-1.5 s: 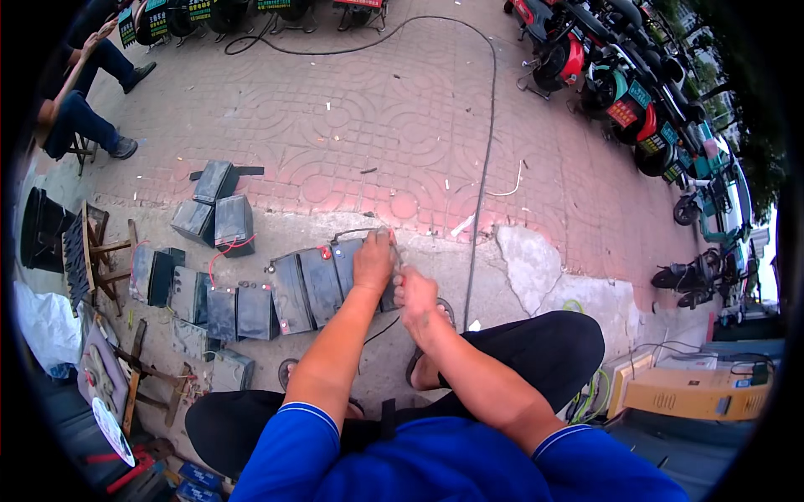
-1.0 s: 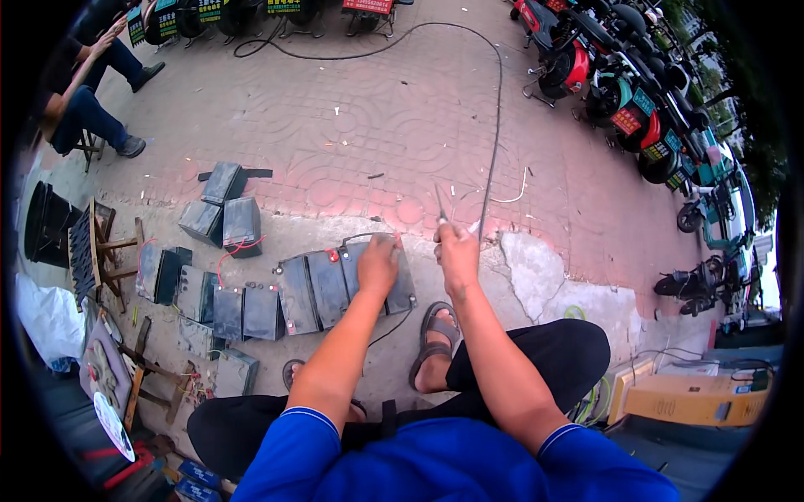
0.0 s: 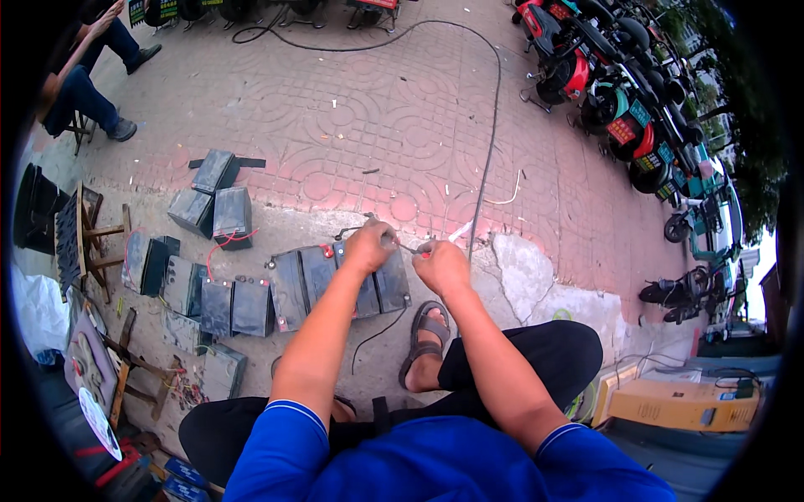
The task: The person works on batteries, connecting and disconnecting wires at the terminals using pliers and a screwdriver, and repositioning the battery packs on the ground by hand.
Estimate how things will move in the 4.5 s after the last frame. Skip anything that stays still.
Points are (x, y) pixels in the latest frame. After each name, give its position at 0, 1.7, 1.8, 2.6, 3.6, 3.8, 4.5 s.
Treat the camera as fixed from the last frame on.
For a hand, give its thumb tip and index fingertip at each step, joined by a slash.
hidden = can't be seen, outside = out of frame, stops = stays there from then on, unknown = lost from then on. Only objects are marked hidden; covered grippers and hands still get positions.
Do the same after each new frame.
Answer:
red-handled screwdriver: (420, 250) hidden hidden hidden (396, 212) (392, 215) hidden
right hand: (420, 259)/(424, 254) (373, 229)/(374, 202) (372, 228)/(374, 204) (374, 220)/(382, 221) (393, 223)/(400, 214) (392, 226)/(399, 216) (398, 238)/(395, 229)

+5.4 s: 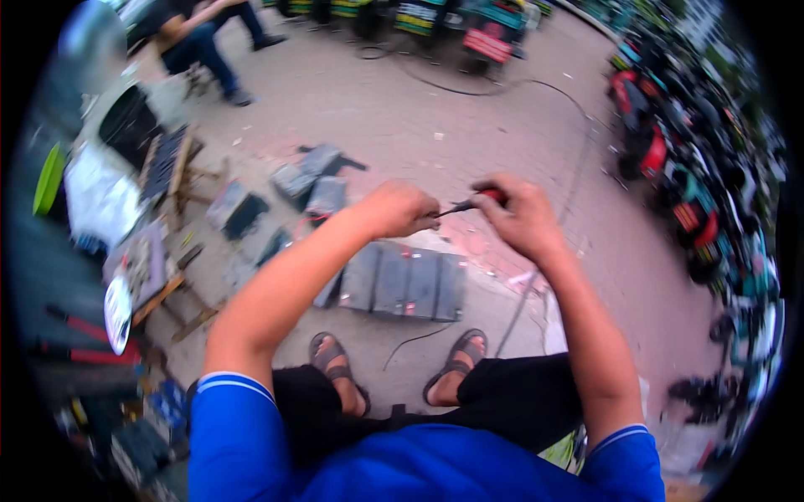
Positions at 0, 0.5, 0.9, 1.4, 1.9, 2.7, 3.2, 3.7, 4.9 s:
red-handled screwdriver: (477, 201) (406, 232) (413, 237) (413, 232) (433, 265) (436, 263) (429, 262) (407, 248) hidden
left hand: (431, 220)/(431, 213) (219, 291)/(223, 297) (223, 323)/(216, 317) (346, 253)/(349, 232) (415, 248)/(407, 251) (415, 264)/(412, 248) (413, 265)/(414, 245) (412, 265)/(410, 250) (423, 248)/(427, 232)
right hand: (479, 201)/(479, 189) (413, 225)/(415, 217) (431, 223)/(428, 236) (421, 242)/(425, 244) (436, 272)/(439, 265) (437, 267)/(441, 263) (433, 268)/(436, 266) (418, 246)/(423, 245) (378, 220)/(387, 211)

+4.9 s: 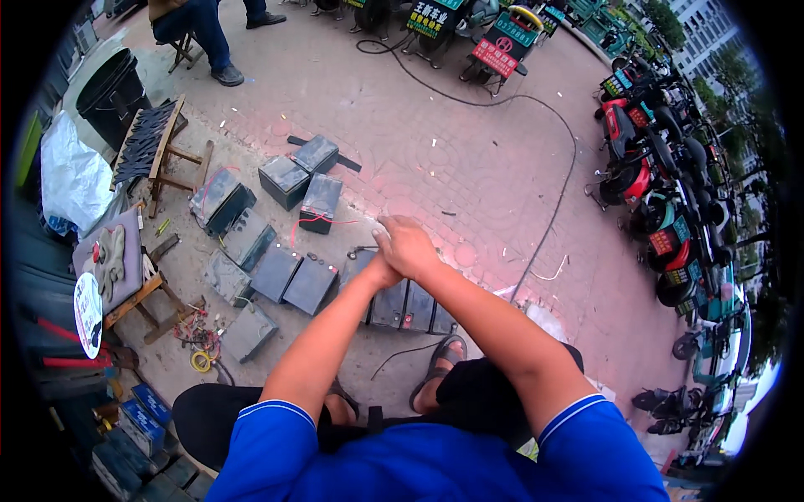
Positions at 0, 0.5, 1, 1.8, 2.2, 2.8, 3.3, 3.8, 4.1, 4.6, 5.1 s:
red-handled screwdriver: hidden hidden hidden hidden hidden (428, 222) (422, 234) (387, 246) (381, 248) (376, 247) (368, 249)
left hand: (418, 262)/(423, 246) (411, 265)/(410, 258) (413, 264)/(407, 254) (402, 255)/(398, 249) (406, 250)/(400, 247) (400, 252)/(399, 249) (343, 230)/(344, 223) (357, 249)/(356, 244) (358, 248)/(353, 251) (361, 245)/(357, 249) (363, 246)/(360, 249)
right hand: (381, 233)/(389, 223) (407, 255)/(417, 243) (403, 250)/(410, 241) (401, 244)/(401, 239) (396, 248)/(398, 240) (432, 217)/(435, 204) (423, 235)/(428, 226) (384, 251)/(387, 238) (380, 253)/(382, 241) (376, 252)/(380, 241) (374, 251)/(374, 244)

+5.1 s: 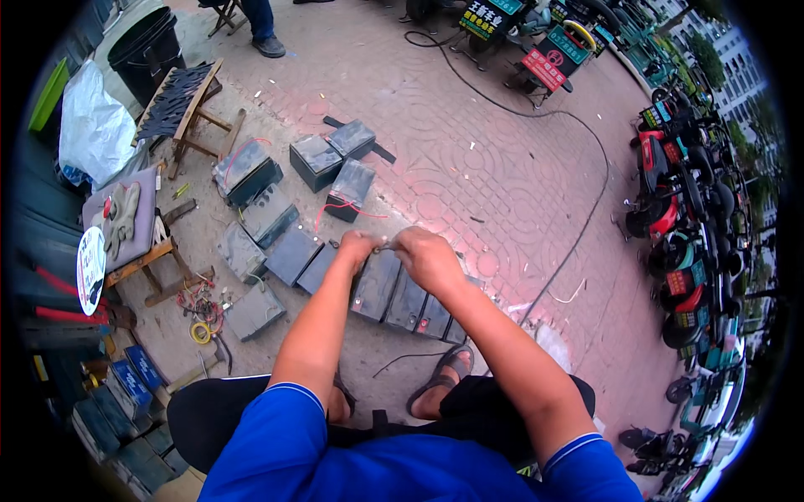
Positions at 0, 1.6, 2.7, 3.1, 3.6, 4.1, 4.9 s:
red-handled screwdriver: (393, 246) hidden hidden hidden (409, 252) (389, 240) (389, 241)
short black jumper wire with red cap: hidden hidden hidden (421, 227) (383, 235) (378, 228) (374, 233)
left hand: (384, 240)/(380, 242) (403, 251)/(439, 270) (412, 271)/(432, 250) (431, 239)/(442, 227) (398, 242)/(409, 246) (396, 244)/(406, 236) (393, 246)/(399, 240)
right hand: (399, 249)/(400, 241) (437, 270)/(445, 265) (421, 262)/(428, 266) (412, 234)/(425, 235) (397, 242)/(409, 241) (394, 248)/(388, 232) (389, 239)/(400, 237)

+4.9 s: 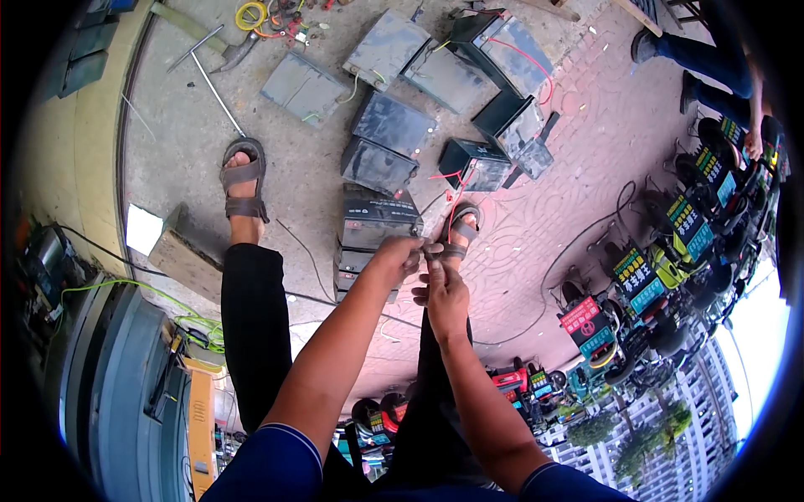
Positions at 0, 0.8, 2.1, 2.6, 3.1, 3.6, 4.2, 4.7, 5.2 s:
red-handled screwdriver: (430, 260) (437, 262) (454, 268) (430, 214) (294, 95) (311, 97) (313, 95) (284, 117) (268, 77)
metal cutting pliers: hidden hidden outside outside outside outside (610, 212) (360, 262) (328, 303)
left hand: (423, 239)/(430, 243) (427, 244)/(433, 251) (327, 122)/(330, 152) (422, 170)/(427, 181) (320, 97)/(307, 112) (323, 99)/(312, 114) (337, 101)/(322, 111) (326, 91)/(314, 98) (316, 60)/(302, 70)
right hand: (432, 268)/(434, 265) (431, 271)/(442, 264) (451, 280)/(459, 261) (431, 227)/(438, 191) (518, 36)/(517, 26) (501, 33)/(495, 34) (596, 251)/(597, 254) (348, 294)/(359, 278) (325, 317)/(337, 316)

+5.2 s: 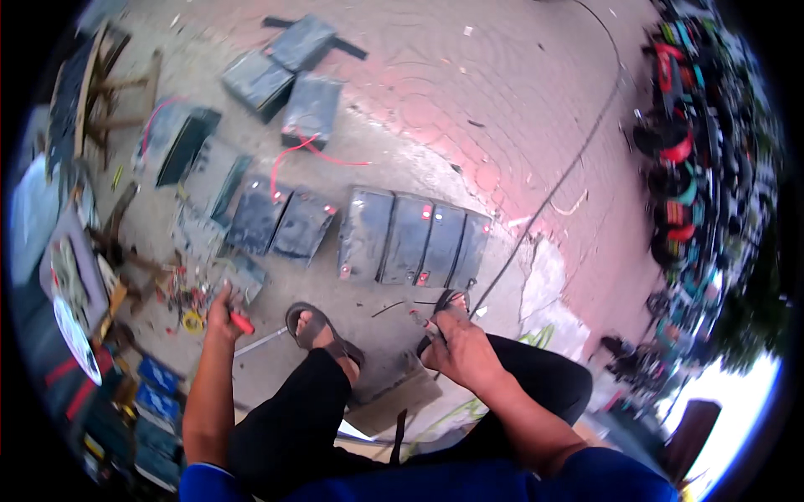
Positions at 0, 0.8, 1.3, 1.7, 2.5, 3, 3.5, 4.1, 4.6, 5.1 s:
red-handled screwdriver: (237, 316) (173, 296) (301, 277) (401, 260) (408, 250) stops
metal cutting pliers: (428, 325) (641, 415) (559, 386) (510, 368) (503, 317) (512, 322) (503, 335) (493, 329) (490, 323) (484, 344)
left hand: (226, 278)/(237, 287) (159, 264)/(171, 256) (412, 309)/(397, 283) (401, 273)/(407, 224) (397, 267)/(408, 220) stops
right hand: (436, 339)/(441, 325) (624, 352)/(608, 344) (522, 311)/(518, 296) (468, 313)/(458, 316) (466, 298)/(478, 274) (484, 276)/(474, 278) (487, 323)/(483, 316) (466, 303)/(462, 302) (461, 294)/(456, 297) (450, 295)/(432, 292)

